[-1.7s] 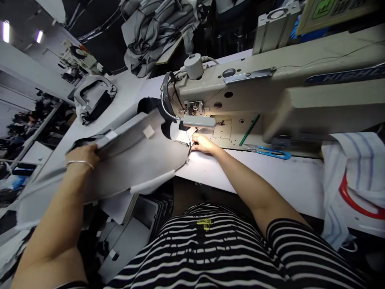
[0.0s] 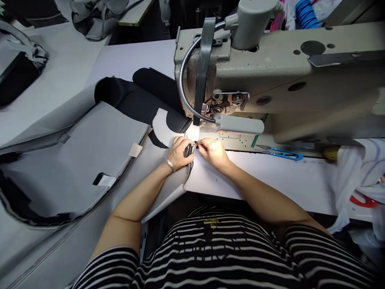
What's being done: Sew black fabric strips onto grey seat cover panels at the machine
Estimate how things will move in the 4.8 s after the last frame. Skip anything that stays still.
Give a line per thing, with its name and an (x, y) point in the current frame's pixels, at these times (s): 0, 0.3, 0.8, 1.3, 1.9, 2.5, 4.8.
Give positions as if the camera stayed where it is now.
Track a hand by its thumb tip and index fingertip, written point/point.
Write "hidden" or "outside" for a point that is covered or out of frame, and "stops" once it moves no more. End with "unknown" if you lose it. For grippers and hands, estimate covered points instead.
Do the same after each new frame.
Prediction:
grey and black seat cover: (96, 165) (98, 163) (100, 162) (103, 161) (97, 163) (100, 165) (106, 132)
left hand: (191, 153)/(193, 146) (193, 153)/(194, 145) (193, 153)/(193, 145) (194, 154)/(193, 146) (197, 154)/(197, 144) (191, 149)/(196, 148) (195, 131)/(193, 132)
right hand: (200, 146)/(198, 149) (202, 145)/(200, 147) (198, 149)/(195, 148) (196, 151)/(197, 145) (197, 147)/(199, 149) (197, 146)/(200, 150) (206, 139)/(202, 138)

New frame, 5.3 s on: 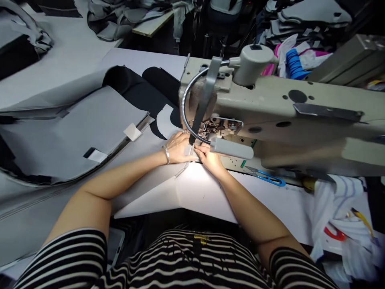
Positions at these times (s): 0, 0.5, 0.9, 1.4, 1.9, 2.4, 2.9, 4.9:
left hand: (194, 154)/(192, 143) (184, 148)/(189, 147) (189, 149)/(188, 152) (186, 146)/(191, 145) (191, 146)/(192, 145) (188, 146)/(188, 148) (189, 143)/(188, 146) (186, 138)/(187, 141)

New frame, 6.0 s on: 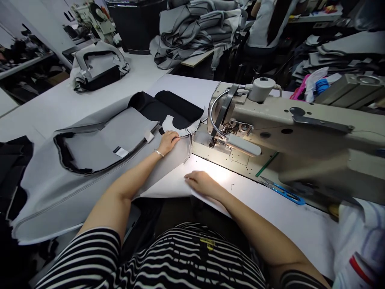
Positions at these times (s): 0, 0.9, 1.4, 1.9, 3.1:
grey and black seat cover: (114, 144) (114, 136) (127, 150) (128, 152) (143, 150)
left hand: (179, 139)/(179, 139) (189, 137)/(190, 139) (191, 151)/(189, 153) (184, 158)/(193, 148) (201, 152)/(198, 150)

